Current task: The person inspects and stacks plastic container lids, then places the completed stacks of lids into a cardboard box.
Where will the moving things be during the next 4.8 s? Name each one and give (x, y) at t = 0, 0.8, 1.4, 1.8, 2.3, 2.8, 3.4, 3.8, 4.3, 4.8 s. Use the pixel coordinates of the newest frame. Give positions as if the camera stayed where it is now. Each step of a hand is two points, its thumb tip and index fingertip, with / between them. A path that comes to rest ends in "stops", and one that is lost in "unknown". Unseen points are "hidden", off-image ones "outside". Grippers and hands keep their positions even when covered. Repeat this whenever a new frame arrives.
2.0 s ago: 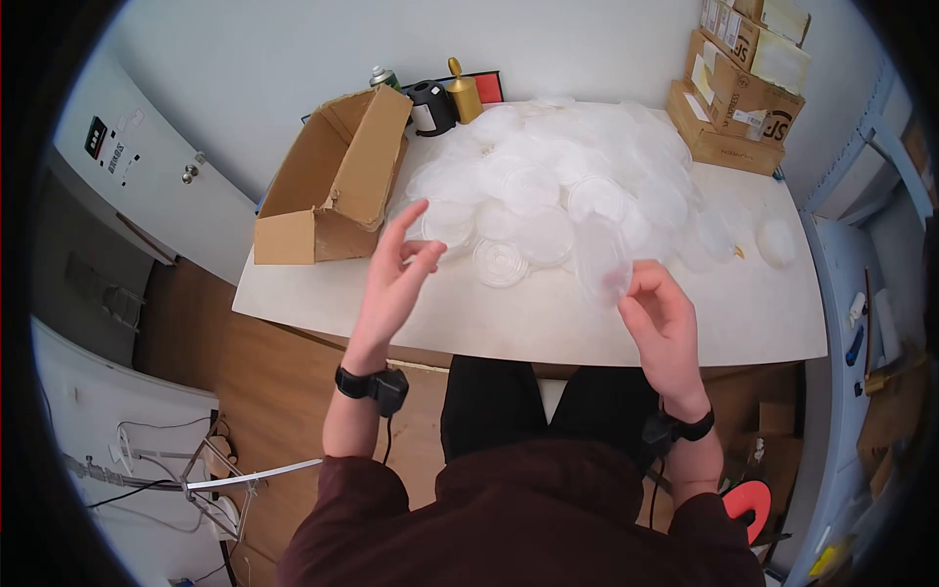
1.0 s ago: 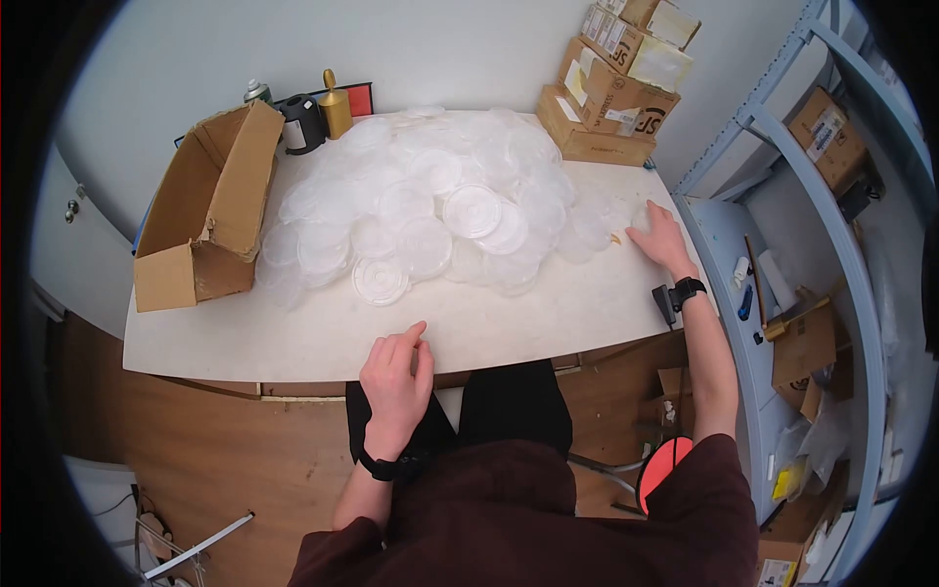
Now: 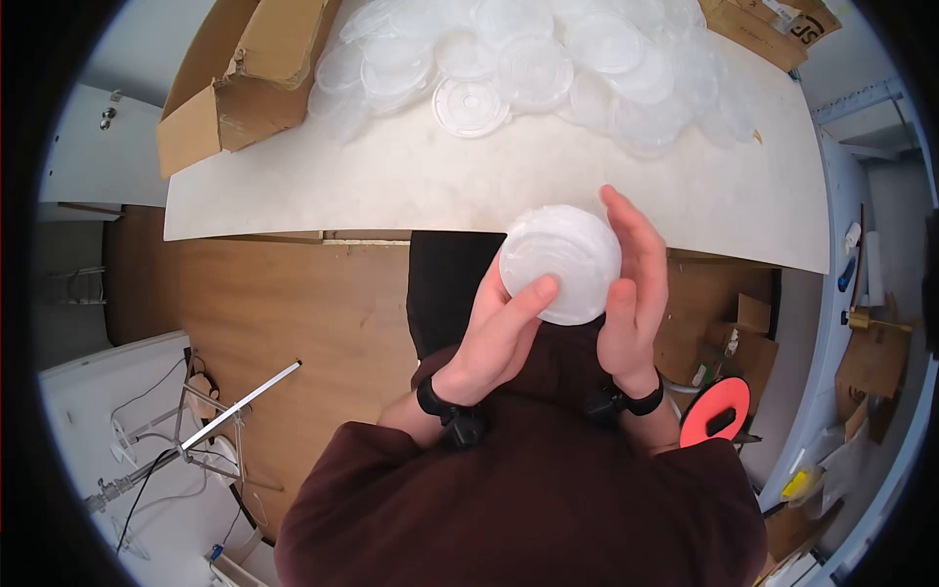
stack of clear plastic lids: (559, 264) (535, 263) (523, 268) (528, 267) (522, 268) (524, 267) (520, 254) (501, 247) stops
clear plastic lid: hidden hidden hidden hidden (558, 263) (576, 265) (738, 72) hidden hidden hidden
left hand: (548, 279)/(550, 223) (546, 318)/(500, 197) (569, 321)/(495, 201) (575, 328)/(498, 199) (572, 318)/(495, 204) (569, 322)/(502, 204) (537, 291)/(517, 210) (521, 284)/(510, 211) (533, 290)/(512, 211) (517, 281)/(506, 205)
right hand: (605, 284)/(614, 196) (548, 321)/(573, 263) (567, 319)/(578, 304) (575, 302)/(577, 293) (576, 303)/(581, 295) (595, 299)/(591, 293) (785, 104)/(781, 94) (622, 162)/(631, 117) (569, 300)/(572, 290) (682, 73)/(686, 53)

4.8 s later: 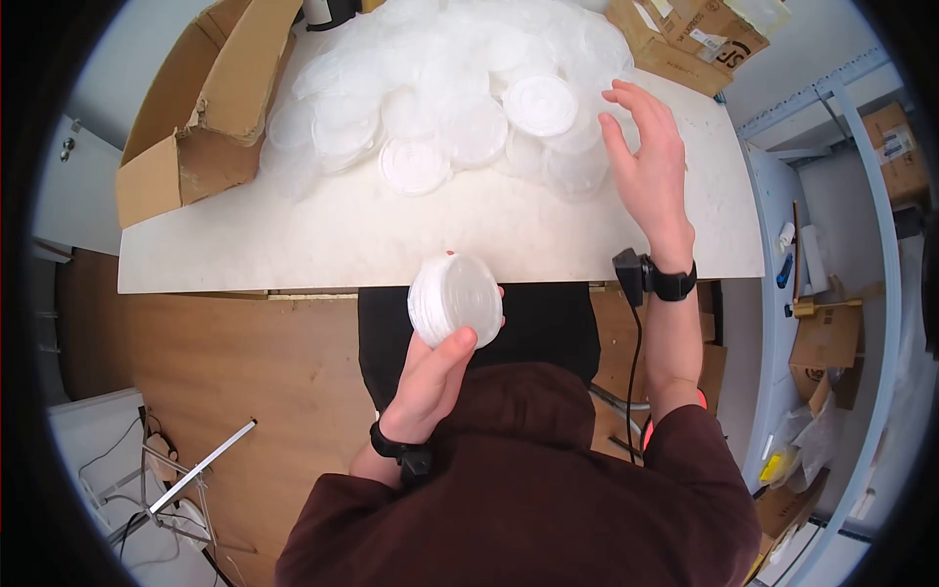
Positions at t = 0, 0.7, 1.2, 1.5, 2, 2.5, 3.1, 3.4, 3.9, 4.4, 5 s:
stack of clear plastic lids: (455, 301) (461, 300) (445, 297) (430, 293) (442, 302) (435, 293) (416, 286) (424, 296) (434, 297) (415, 290) (411, 289)
clear plastic lid: hidden hidden hidden hidden hidden hidden hidden (458, 283) (460, 288) (510, 229) hidden
left hand: (471, 327)/(452, 257) (483, 330)/(454, 263) (460, 327)/(453, 261) (449, 324)/(428, 256) (480, 336)/(421, 251) (445, 321)/(443, 258) (426, 311)/(425, 253) (460, 325)/(424, 251) (479, 341)/(446, 262) (437, 328)/(431, 264) (440, 323)/(426, 261)
right hand: (609, 121)/(613, 102) (531, 325)/(533, 319) (534, 74)/(536, 52) (478, 312)/(476, 283) (495, 331)/(495, 322) (545, 232)/(548, 226) (457, 284)/(455, 246) (485, 328)/(489, 318) (489, 327)/(486, 321) (556, 252)/(556, 251) (488, 213)/(484, 176)

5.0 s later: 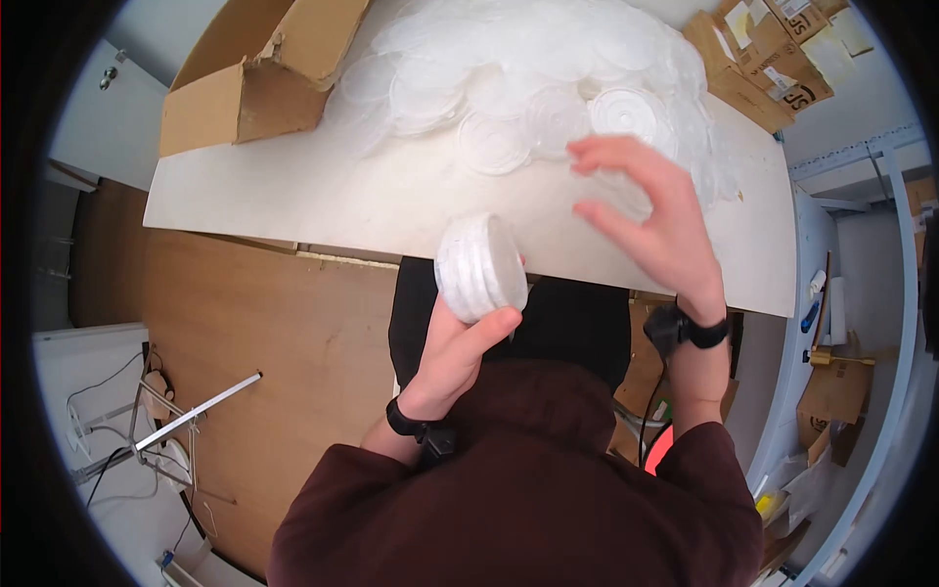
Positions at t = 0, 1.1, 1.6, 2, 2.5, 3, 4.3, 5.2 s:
stack of clear plastic lids: (480, 269) (506, 284) (518, 283) (511, 287) (515, 291) (505, 291) (474, 270) (491, 273)
clear plastic lid: hidden (540, 284) (546, 284) (546, 290) (547, 294) (548, 299) (563, 292) hidden
clear plastic lid: hidden hidden hidden hidden hidden (537, 296) (515, 283) (528, 286)
left hand: (509, 308)/(496, 243) (536, 336)/(529, 269) (546, 341)/(529, 258) (545, 342)/(533, 267) (549, 352)/(526, 253) (532, 335)/(503, 245) (469, 293)/(489, 233) (480, 292)/(497, 236)
right hand: (578, 207)/(582, 169) (551, 334)/(553, 330) (551, 329)/(550, 329) (551, 336)/(553, 336) (549, 337)/(547, 335) (552, 342)/(549, 339) (560, 337)/(567, 330) (543, 337)/(539, 313)

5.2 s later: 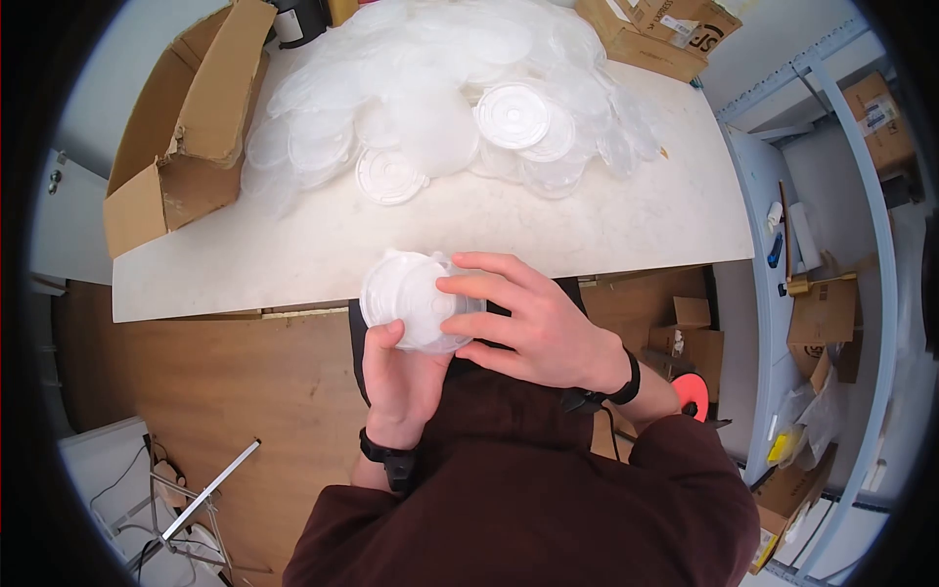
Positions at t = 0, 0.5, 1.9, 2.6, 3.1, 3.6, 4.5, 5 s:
stack of clear plastic lids: (406, 299) (410, 300) (432, 314) (428, 312) (380, 304) (363, 303) (387, 312) (343, 304)
clear plastic lid: (443, 304) (445, 56) hidden hidden hidden hidden hidden hidden
clear plastic lid: hidden hidden hidden (476, 308) (365, 67) hidden hidden hidden
clear plastic lid: hidden hidden hidden hidden hidden hidden (413, 302) (426, 143)
left hand: (393, 322)/(410, 262) (357, 310)/(403, 250) (465, 359)/(404, 259) (426, 348)/(416, 265) (359, 334)/(394, 260) (372, 338)/(348, 265) (426, 351)/(383, 272) (346, 341)/(349, 267)
right hand: (471, 348)/(457, 327) (472, 83)/(477, 75) (471, 355)/(470, 347) (494, 338)/(499, 334) (404, 59)/(403, 49) (407, 350)/(394, 327) (441, 341)/(440, 334) (460, 179)/(457, 171)

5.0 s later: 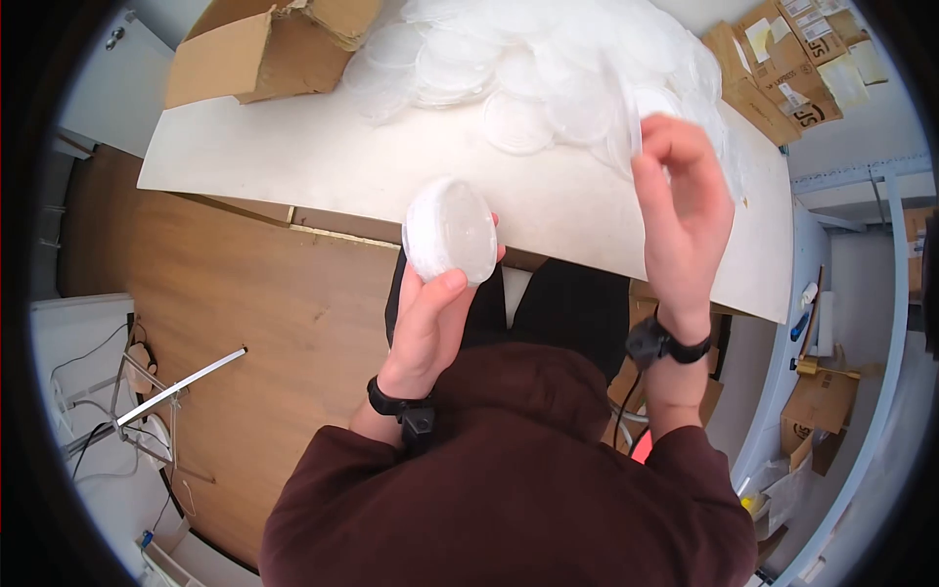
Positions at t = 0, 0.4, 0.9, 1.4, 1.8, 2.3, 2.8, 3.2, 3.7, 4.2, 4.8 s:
stack of clear plastic lids: (449, 233) (445, 237) (463, 244) (453, 237) (448, 236) (467, 243) (475, 247) (477, 250) (466, 245) (463, 249) (457, 245)
clear plastic lid: hidden hidden hidden hidden hidden hidden hidden hidden (491, 237) (493, 239) (525, 236)
left hand: (457, 274)/(455, 198) (458, 276)/(450, 195) (493, 288)/(462, 211) (475, 270)/(460, 205) (468, 267)/(447, 200) (497, 288)/(465, 206) (487, 289)/(473, 214) (504, 302)/(487, 225) (491, 286)/(473, 222) (483, 288)/(468, 218) (448, 271)/(478, 215)
right hand: (638, 158)/(640, 150) (524, 27)/(522, 11) (509, 292)/(511, 279) (595, 149)/(598, 139) (546, 52)/(547, 28) (513, 290)/(513, 280) (525, 291)/(522, 286) (522, 289)/(521, 287) (531, 279)/(530, 279) (527, 278)/(524, 274) (544, 266)/(541, 261)

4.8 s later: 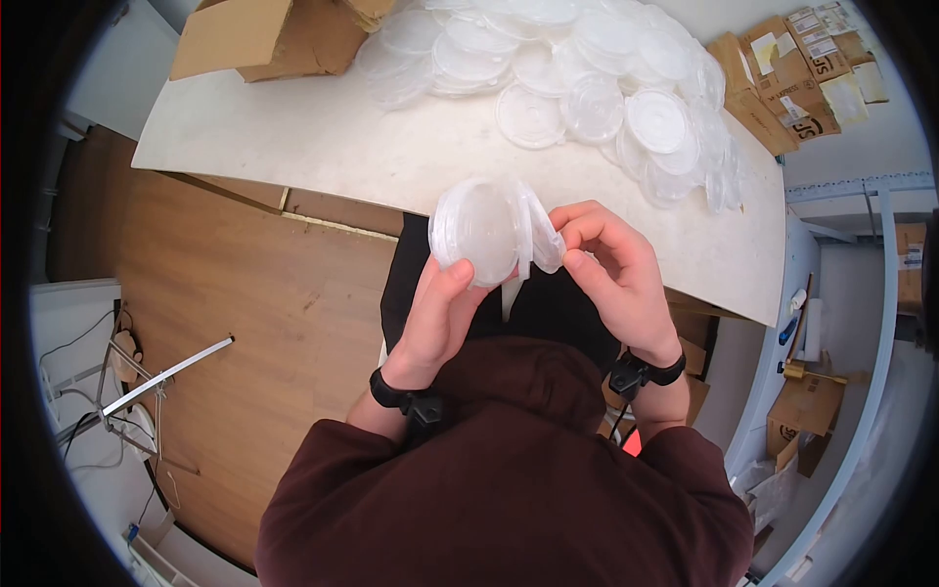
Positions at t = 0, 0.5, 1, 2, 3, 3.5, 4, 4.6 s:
stack of clear plastic lids: (472, 233) (471, 229) (466, 226) (451, 225) (427, 217) (431, 222) (419, 219) (440, 233)
clear plastic lid: (541, 227) (548, 220) (591, 183) hidden hidden hidden hidden hidden
clear plastic lid: (521, 230) (528, 227) (512, 220) (471, 204) hidden hidden hidden hidden
left hand: (467, 259)/(491, 205) (442, 239)/(488, 206) (428, 238)/(483, 195) (427, 242)/(483, 186) (398, 238)/(447, 179) (409, 240)/(444, 179) (408, 241)/(428, 172) (447, 256)/(440, 182)
right hand: (559, 259)/(557, 253) (574, 251)/(578, 243) (620, 230)/(623, 220) (506, 269)/(507, 253) (458, 220)/(446, 177) (505, 197)/(503, 182) (464, 169)/(447, 125) (501, 235)/(499, 223)

